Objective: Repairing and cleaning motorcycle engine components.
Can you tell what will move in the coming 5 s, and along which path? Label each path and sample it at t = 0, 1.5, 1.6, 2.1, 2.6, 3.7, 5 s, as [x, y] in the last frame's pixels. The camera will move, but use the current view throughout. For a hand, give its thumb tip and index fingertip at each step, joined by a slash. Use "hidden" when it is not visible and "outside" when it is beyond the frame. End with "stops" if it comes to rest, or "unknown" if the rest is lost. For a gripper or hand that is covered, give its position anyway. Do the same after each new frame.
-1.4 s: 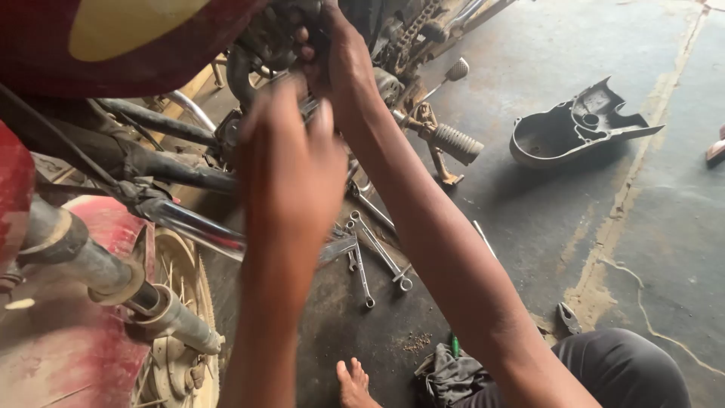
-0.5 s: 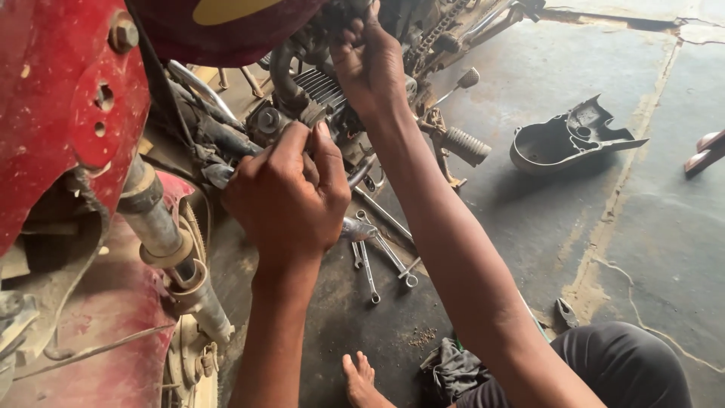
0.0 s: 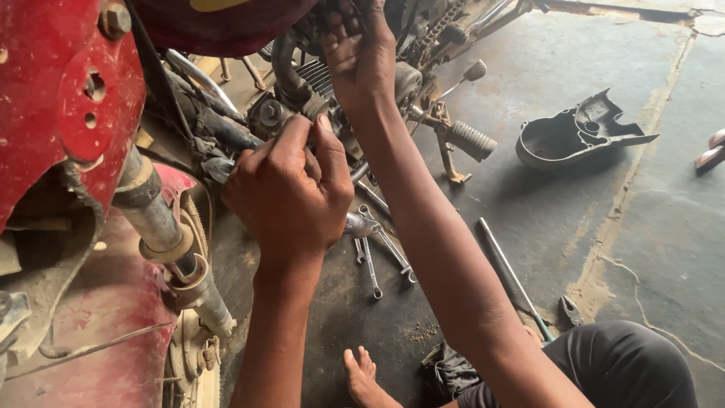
small open-end spanner: hidden [477, 306] [466, 297] [451, 292] [358, 85] [333, 14] [346, 10]
left hand: [319, 120]/[315, 161] [338, 140]/[292, 139] [338, 138]/[288, 131] [361, 112]/[342, 82] [311, 19]/[322, 20] [324, 6]/[331, 23] [329, 3]/[336, 2]
right hand: outside [485, 296]/[485, 294] [479, 299]/[480, 297] [463, 303]/[462, 299] [361, 99]/[364, 118] [324, 18]/[320, 34] [341, 13]/[330, 26]

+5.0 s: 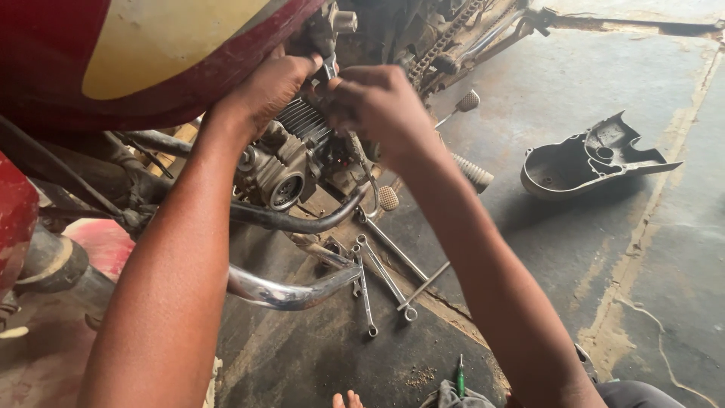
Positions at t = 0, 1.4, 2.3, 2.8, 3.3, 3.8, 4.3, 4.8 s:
small open-end spanner: [333, 77] [349, 99] [336, 114] [364, 89] [358, 85] [361, 72] [331, 109] [345, 100]
left hand: [317, 61]/[326, 56] [317, 69]/[317, 37] [312, 77]/[319, 42] [324, 79]/[319, 34] [325, 70]/[313, 25] [330, 74]/[319, 29] [310, 76]/[319, 69] [316, 73]/[325, 54]
right hand: [329, 79]/[318, 92] [369, 125]/[372, 118] [341, 137]/[343, 115] [388, 74]/[376, 73] [376, 76]/[372, 81] [389, 56]/[380, 62] [337, 125]/[334, 101] [360, 104]/[349, 89]

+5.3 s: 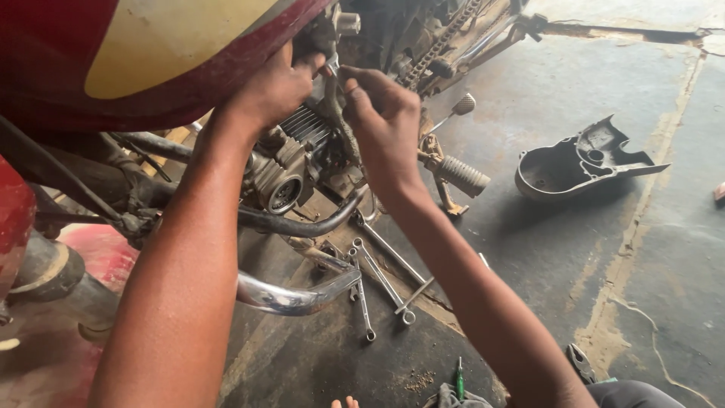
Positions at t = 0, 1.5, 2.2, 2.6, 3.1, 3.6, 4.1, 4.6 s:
small open-end spanner: [336, 73] [326, 60] [327, 64] [328, 64] [326, 69] [318, 69] [321, 60] [317, 52]
left hand: [322, 56]/[305, 17] [321, 40]/[316, 32] [319, 55]/[307, 43] [325, 56]/[313, 59] [319, 60]/[308, 6] [308, 56]/[302, 19] [318, 55]/[321, 72] [313, 48]/[324, 66]
right hand: [349, 82]/[340, 70] [310, 81]/[318, 66] [324, 70]/[324, 65] [325, 61]/[323, 70] [320, 66]/[323, 79] [313, 67]/[313, 78] [316, 59]/[318, 71] [311, 54]/[310, 60]

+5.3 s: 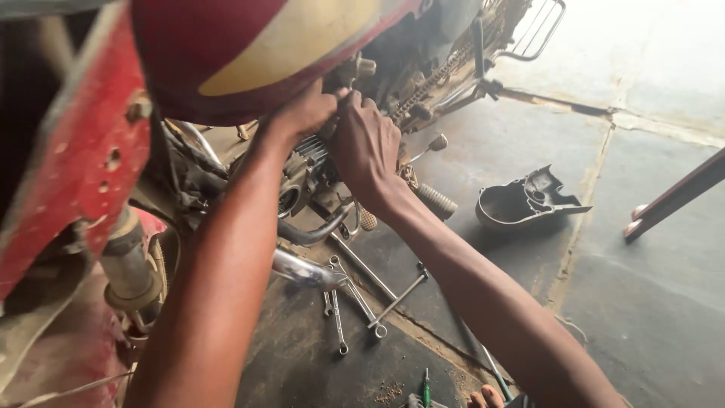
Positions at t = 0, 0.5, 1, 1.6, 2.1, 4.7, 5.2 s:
grey cleaning rag: [421, 402] [421, 402] [421, 402] [421, 402] [421, 402] outside [431, 388]
left hand: [342, 95]/[332, 62] [341, 98]/[316, 53] [346, 96]/[322, 63] [349, 92]/[332, 55] [345, 89]/[337, 71] unknown
right hand: [332, 113]/[348, 107] [338, 127]/[345, 98] [347, 125]/[351, 102] [356, 120]/[352, 104] [350, 122]/[344, 106] outside/[405, 399] [435, 353]/[428, 347]

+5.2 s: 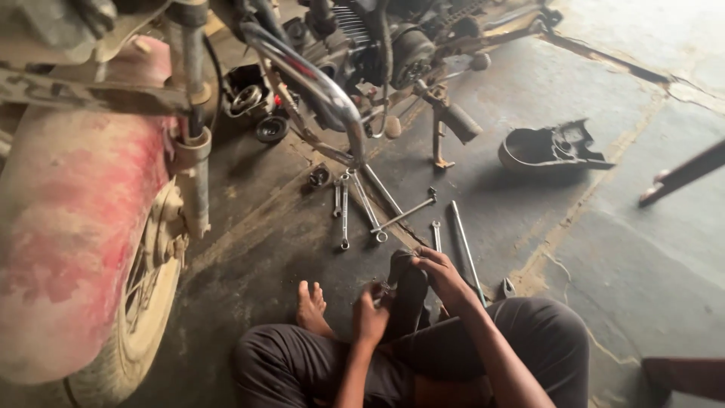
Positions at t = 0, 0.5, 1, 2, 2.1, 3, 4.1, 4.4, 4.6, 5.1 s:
grey cleaning rag: [406, 292] [352, 297] [338, 259] [299, 221] [300, 224] [384, 239] [371, 291] [379, 296] [381, 300] [379, 308]
round metal engine cover holding small bolts: [319, 177] [319, 177] [319, 177] [307, 114] [306, 115] [524, 174] [449, 216] [459, 206] [487, 184] [479, 195]
left hand: [388, 285]/[375, 273] [344, 302]/[345, 285] [311, 269]/[310, 253] [289, 185]/[271, 180] [283, 189]/[273, 187] [365, 273]/[368, 263] [364, 307]/[352, 279] [369, 298]/[359, 277] [365, 294]/[367, 284] [358, 295]/[359, 300]
right hand: [414, 261]/[408, 258] [366, 283]/[361, 283] [396, 227]/[395, 238] [384, 224]/[384, 235] [384, 225]/[384, 237] [406, 251]/[390, 238] [415, 266]/[396, 251] [407, 267]/[393, 252] [399, 272]/[389, 257] [386, 284]/[384, 266]

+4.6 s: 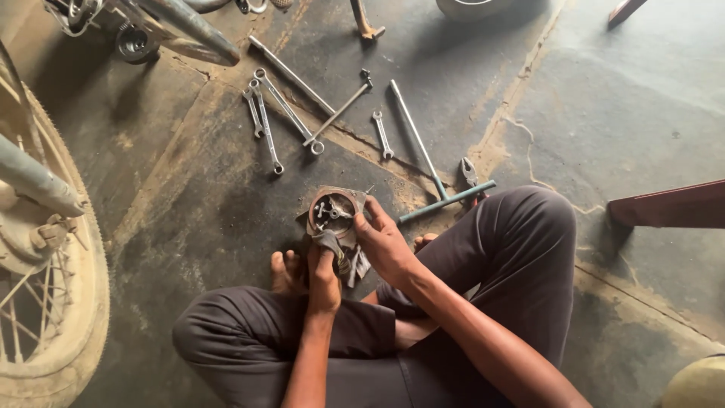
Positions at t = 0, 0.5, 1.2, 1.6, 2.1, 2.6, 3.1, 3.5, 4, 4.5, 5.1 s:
grey cleaning rag: [342, 254] [345, 257] [342, 262] [342, 252] [344, 256] [341, 258] [330, 255] [328, 261] [333, 263] [336, 260] [326, 263]
round metal engine cover holding small bolts: [334, 214] [329, 222] [326, 227] [338, 212] [337, 216] [332, 229] [299, 234] [308, 237] [322, 233] [326, 231] [318, 232]
small green screwdriver: [355, 201] [355, 201] [355, 201] [355, 201] [355, 201] [355, 201] [361, 202] [359, 189] [336, 223] [340, 218] [335, 238]
left hand: [330, 242]/[332, 228] [325, 240]/[329, 244] [320, 237]/[319, 227] [321, 237]/[325, 224] [323, 238]/[329, 231] [303, 232]/[320, 219] [270, 246]/[284, 223] [278, 239]/[300, 210] [289, 234]/[317, 208] [298, 234]/[319, 210] [289, 231]/[310, 209]
right hand: [360, 216]/[349, 196] [347, 233]/[344, 210] [344, 240]/[348, 224] [360, 224]/[362, 209] [359, 230]/[361, 214] [355, 240]/[352, 231] [360, 205]/[366, 191] [364, 201]/[366, 186] [344, 236]/[335, 221] [350, 234]/[338, 218] [349, 249]/[333, 235]

